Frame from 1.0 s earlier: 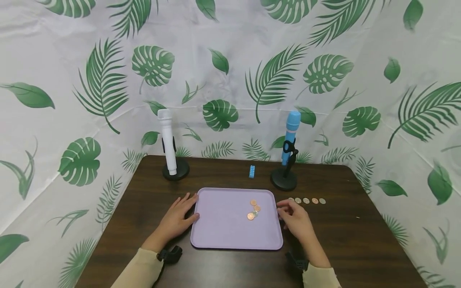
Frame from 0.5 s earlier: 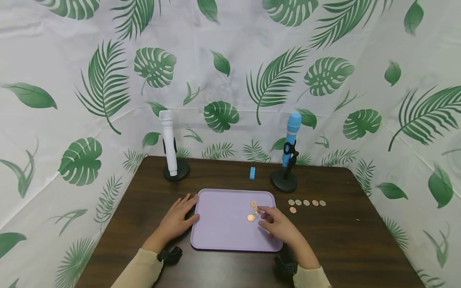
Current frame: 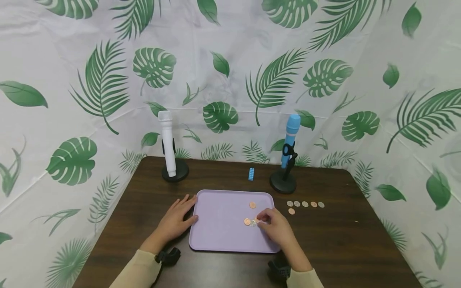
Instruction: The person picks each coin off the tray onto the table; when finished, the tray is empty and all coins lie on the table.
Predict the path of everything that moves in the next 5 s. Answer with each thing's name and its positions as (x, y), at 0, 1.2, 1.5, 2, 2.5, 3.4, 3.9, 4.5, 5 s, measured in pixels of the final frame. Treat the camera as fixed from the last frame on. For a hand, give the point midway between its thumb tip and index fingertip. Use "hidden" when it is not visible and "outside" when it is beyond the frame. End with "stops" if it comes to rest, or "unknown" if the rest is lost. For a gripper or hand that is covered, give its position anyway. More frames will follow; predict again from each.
copper coin: (257, 221) (276, 208) (295, 207) (305, 206) (302, 213) stops
right hand: (260, 222) (280, 209) (298, 206) (309, 207) (305, 212) (301, 213) (301, 211) (258, 223) (258, 231)

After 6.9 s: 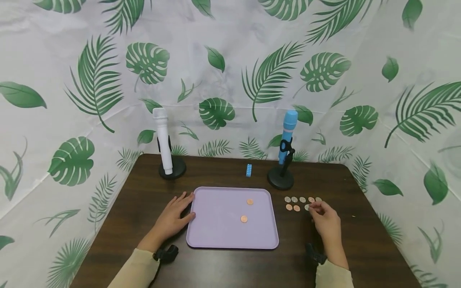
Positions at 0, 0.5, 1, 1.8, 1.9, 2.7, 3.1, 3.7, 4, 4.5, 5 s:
copper coin: (243, 218) (243, 218) (243, 218) (243, 218) (243, 218) (248, 229) (250, 230) (300, 197) (316, 207) (312, 210) (312, 209)
right hand: (312, 207) (308, 209) (307, 210) (261, 212) (255, 216) (249, 229) (252, 229) (300, 198) (319, 205) (315, 210) (316, 209)

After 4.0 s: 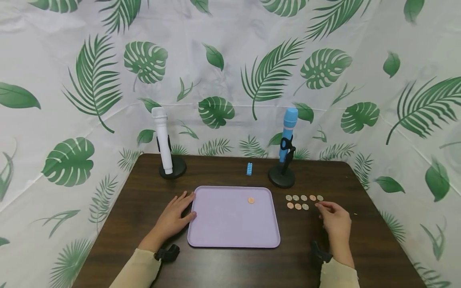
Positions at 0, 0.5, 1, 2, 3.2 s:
copper coin: (251, 200) (251, 200) (251, 200) (251, 200) (254, 215)
right hand: (320, 203) (316, 208) (317, 207) (279, 200) (255, 217)

